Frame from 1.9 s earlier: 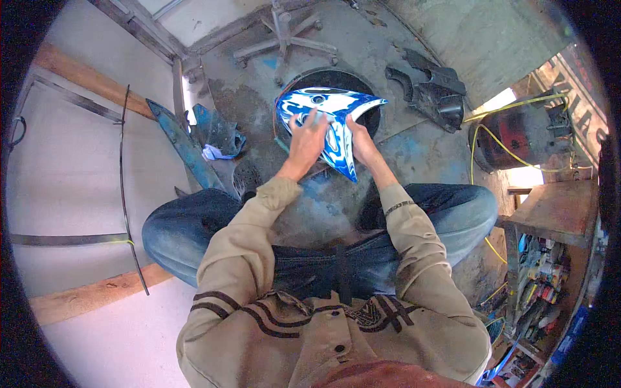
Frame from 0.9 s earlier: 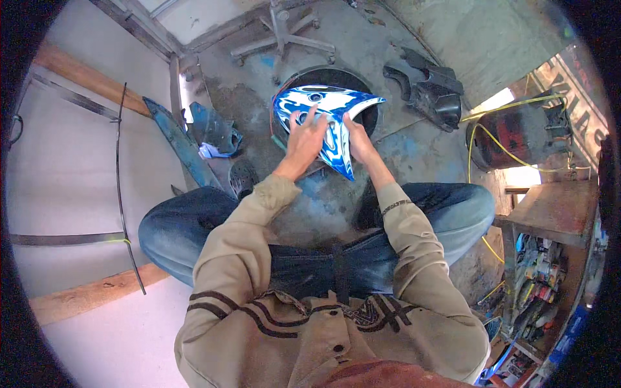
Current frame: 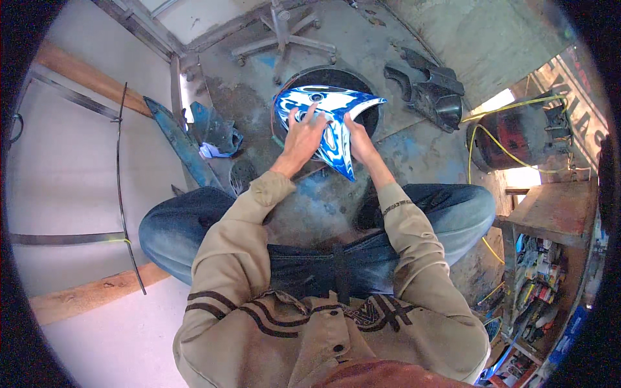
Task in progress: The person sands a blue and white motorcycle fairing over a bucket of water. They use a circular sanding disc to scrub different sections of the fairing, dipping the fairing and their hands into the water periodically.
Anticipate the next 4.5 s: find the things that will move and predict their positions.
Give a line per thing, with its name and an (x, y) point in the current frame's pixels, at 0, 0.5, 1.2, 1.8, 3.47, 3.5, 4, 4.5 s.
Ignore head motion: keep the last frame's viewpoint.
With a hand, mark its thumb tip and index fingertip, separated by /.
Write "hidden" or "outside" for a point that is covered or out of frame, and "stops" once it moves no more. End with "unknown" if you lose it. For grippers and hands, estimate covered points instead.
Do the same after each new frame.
circular sanding disc: (314, 118) (291, 109) (294, 115) (314, 114) (309, 114) (311, 113) (325, 122) (313, 115)
left hand: (325, 129)/(326, 118) (287, 98)/(286, 98) (298, 109)/(296, 101) (309, 119)/(316, 108) (313, 123)/(318, 114) (310, 121)/(314, 112) (323, 127)/(328, 119) (310, 120)/(314, 109)

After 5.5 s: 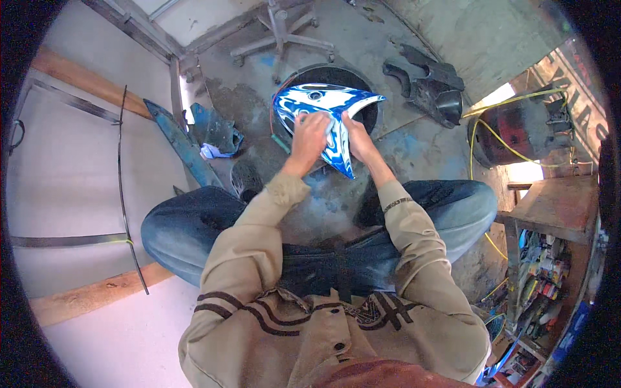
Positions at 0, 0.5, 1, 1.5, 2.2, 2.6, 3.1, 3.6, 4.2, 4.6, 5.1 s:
circular sanding disc: (327, 122) (308, 113) (308, 113) (324, 119) (311, 113) (320, 119) (322, 120) (307, 110) (316, 117) stops
left hand: (319, 128)/(325, 116) (307, 120)/(309, 109) (307, 120)/(311, 109) (319, 127)/(325, 115) (314, 123)/(318, 112) (313, 123)/(319, 114) (312, 122)/(317, 113) (309, 120)/(315, 111) (313, 123)/(319, 115) stops

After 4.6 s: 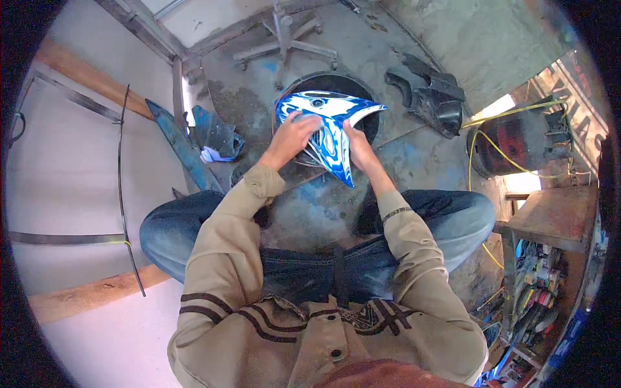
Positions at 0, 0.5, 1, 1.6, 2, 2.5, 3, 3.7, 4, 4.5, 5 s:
circular sanding disc: (317, 122) (318, 123) (324, 126) (312, 119) (298, 124) (286, 117) (275, 111) (298, 124) (295, 121) stops
left hand: (311, 132)/(320, 125) (312, 132)/(320, 126) (318, 130)/(325, 124) (310, 125)/(316, 119) (300, 122)/(302, 108) (309, 135)/(319, 115) (280, 111)/(281, 106) (293, 127)/(301, 120) stops
right hand: (346, 121)/(330, 129) (346, 121)/(330, 130) (346, 121)/(332, 127) (345, 121)/(331, 128) (345, 121)/(331, 128) (347, 121)/(332, 129) (350, 123)/(338, 131) (337, 131)/(334, 130) stops

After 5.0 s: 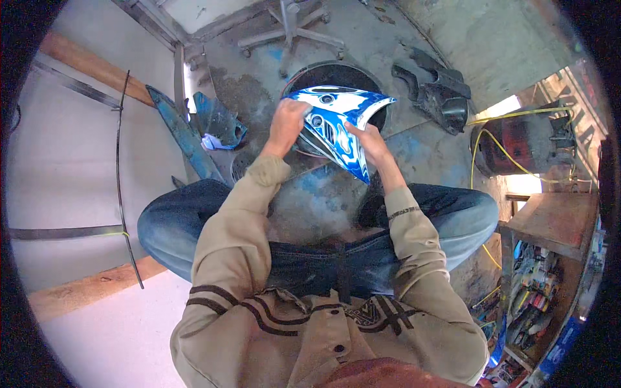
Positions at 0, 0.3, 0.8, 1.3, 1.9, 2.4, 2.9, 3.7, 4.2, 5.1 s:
circular sanding disc: (306, 111) (312, 117) (312, 115) (303, 112) (319, 120) (304, 114) (307, 112) (305, 112) (292, 109) (302, 109)
left hand: (302, 115)/(310, 108) (306, 119)/(314, 113) (307, 120)/(315, 113) (296, 113)/(304, 105) (310, 121)/(318, 115) (300, 118)/(308, 110) (300, 115)/(307, 106) (298, 115)/(306, 105) (288, 114)/(296, 102) (302, 115)/(312, 108)

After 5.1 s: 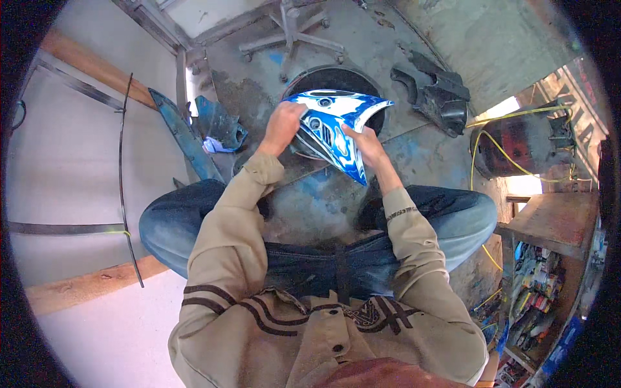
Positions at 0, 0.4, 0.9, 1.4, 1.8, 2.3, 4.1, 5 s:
circular sanding disc: (302, 112) (303, 114) (319, 118) (303, 114) (303, 113) (309, 115) (313, 129) (332, 132)
left hand: (302, 117)/(312, 110) (298, 116)/(305, 109) (309, 118)/(315, 111) (301, 116)/(307, 108) (300, 115)/(305, 109) (305, 118)/(312, 113) (310, 133)/(319, 118) (331, 137)/(338, 129)
right hand: (343, 126)/(341, 124) (343, 126)/(341, 124) (344, 127)/(341, 125) (343, 127)/(341, 126) (343, 127)/(341, 126) (343, 127)/(341, 126) (344, 125)/(340, 126) (355, 119)/(350, 128)

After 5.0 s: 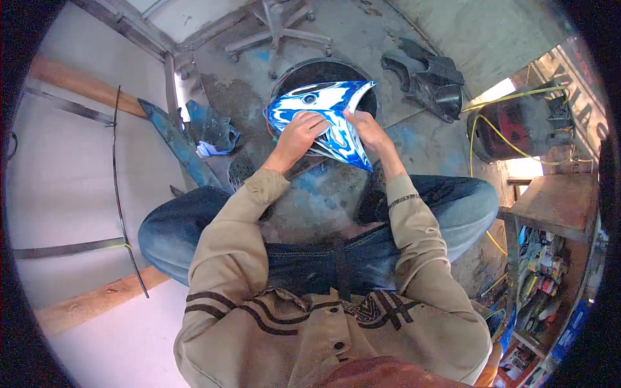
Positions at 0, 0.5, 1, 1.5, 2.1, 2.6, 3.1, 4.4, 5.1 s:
circular sanding disc: (321, 127) (324, 120) (333, 126) (336, 129) (338, 134) (334, 128) (332, 122) (329, 121) (341, 139)
left hand: (320, 132)/(327, 123) (322, 126)/(327, 117) (327, 136)/(338, 129) (329, 132)/(339, 127) (331, 137)/(339, 131) (326, 131)/(337, 124) (326, 129)/(336, 123) (324, 131)/(334, 124) (335, 146)/(345, 141)

